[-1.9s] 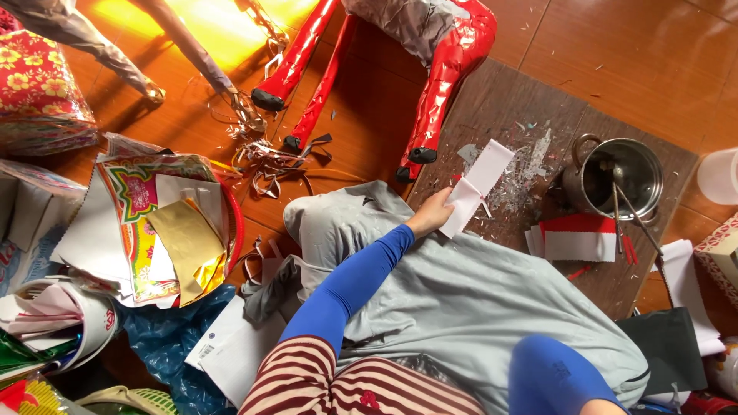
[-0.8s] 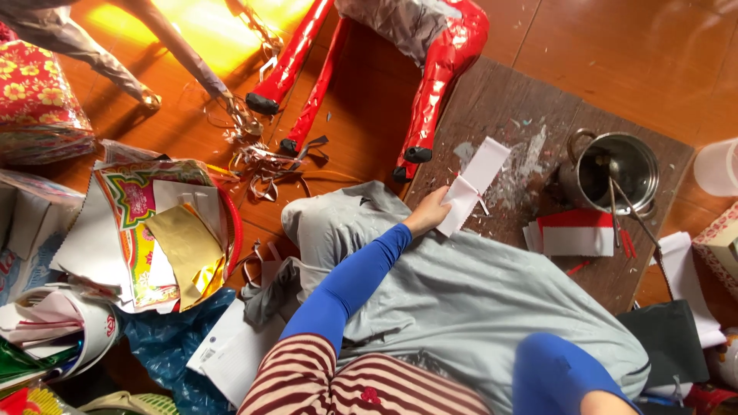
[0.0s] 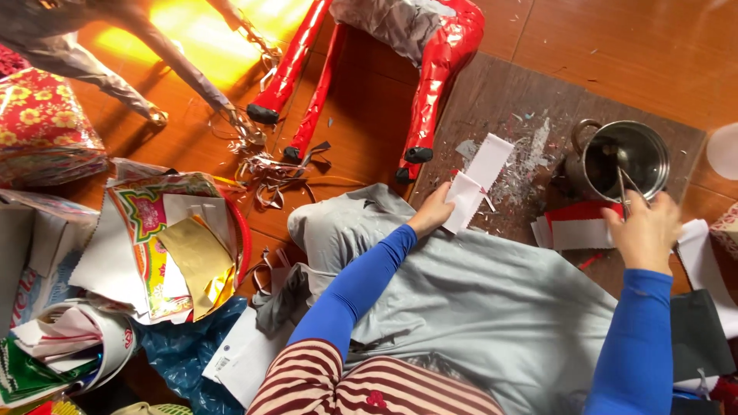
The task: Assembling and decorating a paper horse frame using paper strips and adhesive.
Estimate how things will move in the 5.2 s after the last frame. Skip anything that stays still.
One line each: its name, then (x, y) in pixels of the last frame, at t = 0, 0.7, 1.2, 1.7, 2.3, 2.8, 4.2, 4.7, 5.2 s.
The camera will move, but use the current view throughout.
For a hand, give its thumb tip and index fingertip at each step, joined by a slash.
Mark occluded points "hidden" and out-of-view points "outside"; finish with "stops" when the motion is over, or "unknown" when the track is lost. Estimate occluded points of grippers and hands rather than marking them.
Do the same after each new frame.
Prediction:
short red-and-white paper strip: (462, 203) (464, 202) (463, 164) (454, 175) (450, 174) (454, 172) (459, 171) (462, 168) (466, 160)
pair of wooden glue brushes: (625, 187) (628, 190) (600, 208) (492, 196) (478, 210) (476, 220) (500, 210) (541, 172) (642, 184)
left hand: (452, 202)/(453, 183) (452, 200)/(454, 180) (455, 182)/(458, 162) (448, 194)/(452, 183) (441, 186)/(442, 187) (442, 176)/(440, 179) (446, 186)/(452, 187) (450, 176)/(460, 177) (454, 167)/(469, 169)
right hand: (605, 207)/(628, 187) (629, 207)/(637, 214) (590, 247)/(588, 234) (503, 238)/(500, 213) (480, 258)/(480, 232) (484, 277)/(477, 248) (494, 252)/(492, 225) (509, 227)/(515, 207) (530, 278)/(533, 256)

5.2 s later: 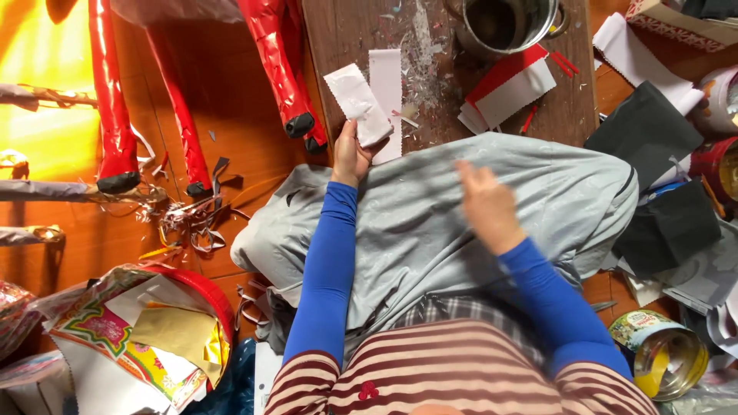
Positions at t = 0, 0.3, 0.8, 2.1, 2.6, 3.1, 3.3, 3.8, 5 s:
red paper horse: (248, 17) (248, 17) (248, 17) (185, 28) (126, 51) outside outside outside outside
short red-and-white paper strip: (359, 104) (366, 95) (343, 87) (420, 144) (399, 161) (366, 141) (315, 4) (317, 14) (317, 17)
pair of wooden glue brushes: (478, 51) (540, 19) (520, 25) stops
left hand: (353, 118)/(368, 108) (356, 112)/(369, 104) (337, 105)/(347, 91) (269, 79)/(224, 50) (222, 53)/(186, 26) (335, 158)/(295, 117) (342, 166)/(300, 125) (302, 15)/outside (300, 21)/outside
right hand: (472, 180)/(463, 158) (548, 68)/(556, 48) (417, 113)/(421, 112) (428, 143)/(428, 141) (417, 164)/(417, 161) (376, 91)/(379, 81) outside outside outside

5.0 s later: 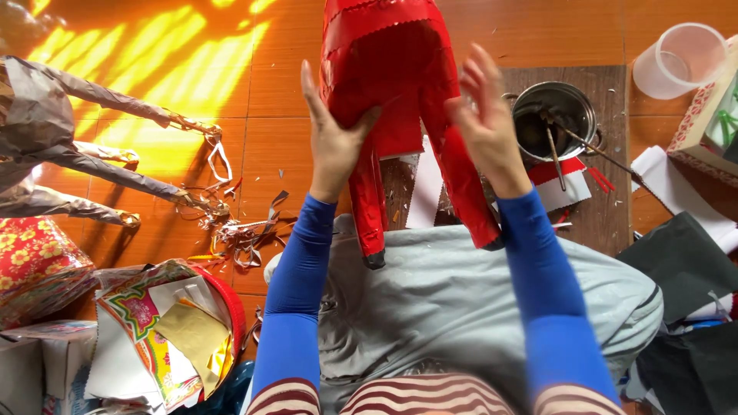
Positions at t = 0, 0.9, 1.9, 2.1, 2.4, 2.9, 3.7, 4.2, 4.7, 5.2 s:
red paper horse: (386, 63) (397, 73) (399, 75) (397, 77) (395, 73) (390, 73) (391, 72) (395, 72) (389, 70) (386, 61)
short red-and-white paper strip: (394, 110) (402, 118) (396, 89) (395, 91) (392, 88) (389, 88) (391, 88) (394, 87) (388, 89) (390, 83)
left hand: (380, 109)/(307, 59) (385, 116)/(325, 71) (381, 131)/(318, 85) (365, 144)/(343, 116) (361, 143)/(353, 121) (357, 143)/(353, 126) (360, 144)/(356, 127) (356, 146)/(354, 129) (368, 136)/(328, 79) (361, 108)/(369, 67)
right hand: (450, 105)/(474, 53) (418, 156)/(422, 151) (395, 110)/(398, 90) (395, 107)/(391, 96) (394, 108)/(389, 105) (386, 102)/(397, 88) (398, 95)/(398, 84) (393, 103)/(391, 86) (441, 102)/(450, 89) (412, 98)/(413, 70)

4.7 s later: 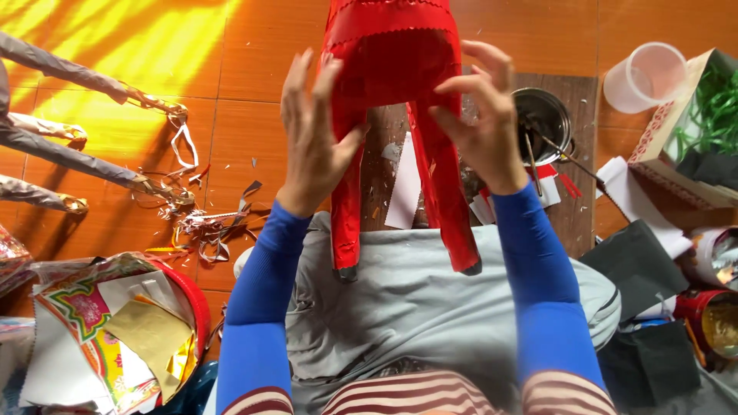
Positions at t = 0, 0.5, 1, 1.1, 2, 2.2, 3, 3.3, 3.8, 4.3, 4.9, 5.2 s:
red paper horse: (392, 58) (389, 49) (394, 50) (394, 49) (404, 67) (406, 69) (430, 66) (430, 61) (434, 62) (436, 58) stops
short red-and-white paper strip: (390, 78) (390, 72) (393, 74) (393, 74) (403, 86) (403, 86) hidden hidden hidden hidden hidden hidden
left hand: (362, 126)/(329, 61) (355, 96)/(371, 53) (383, 104)/(373, 50) (380, 99)/(373, 51) (318, 125)/(304, 88) (312, 171)/(302, 158) (278, 163)/(298, 151) (295, 170)/(310, 165) (307, 172)/(313, 168) stops
right hand: (442, 96)/(453, 84) (411, 90)/(417, 61) (422, 91)/(413, 47) (421, 94)/(412, 48) (476, 138)/(482, 101) (445, 199)/(440, 192) (435, 225)/(435, 228) stops

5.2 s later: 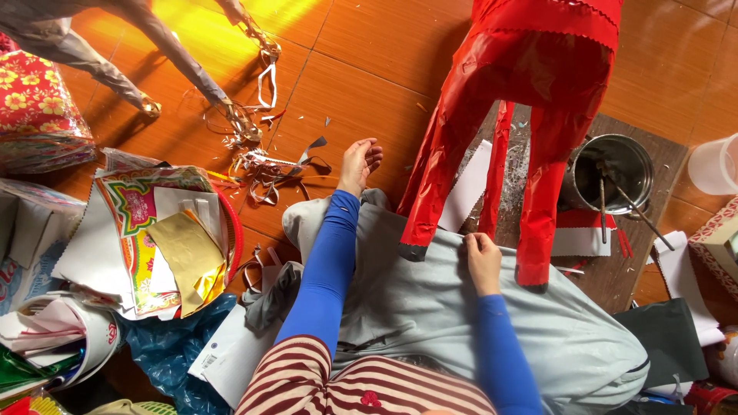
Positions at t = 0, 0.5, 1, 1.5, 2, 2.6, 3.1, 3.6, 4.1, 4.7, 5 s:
red paper horse: (534, 67) (532, 68) (533, 73) (545, 68) (579, 78) (558, 82) (548, 80) (564, 57) (571, 60) (568, 51) (569, 50)
left hand: (368, 140)/(373, 139) (368, 140)/(373, 139) (402, 141)/(401, 134) (437, 178)/(440, 157) (417, 144)/(402, 113) (411, 141)/(403, 118) (414, 141)/(404, 126) (414, 145)/(402, 118) (409, 155)/(392, 121) (408, 157)/(394, 127) (407, 159)/(394, 130)
right hand: (470, 234)/(469, 236) (475, 231)/(473, 232) (440, 223)/(439, 208) (435, 223)/(440, 186) (485, 273)/(481, 251) (500, 179)/(506, 177) (505, 172)/(516, 170) (505, 199)/(518, 196) (494, 210)/(501, 207) stops

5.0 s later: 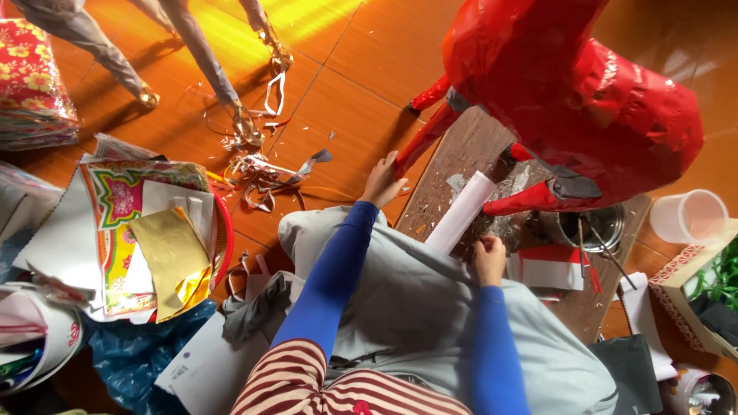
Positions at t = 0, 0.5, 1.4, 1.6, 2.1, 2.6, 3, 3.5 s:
left hand: (406, 179)/(397, 149) (407, 179)/(398, 149) (406, 179)/(398, 151) (406, 179)/(399, 154) (408, 178)/(399, 169) (409, 175)/(399, 165) (404, 178)/(395, 163) (398, 179)/(394, 160)
right hand: (478, 240)/(485, 238) (479, 240)/(485, 237) (480, 239)/(486, 237) (481, 240)/(486, 237) (480, 240)/(487, 237) (464, 231)/(471, 222) (335, 297)/(312, 265) (406, 285)/(391, 265)

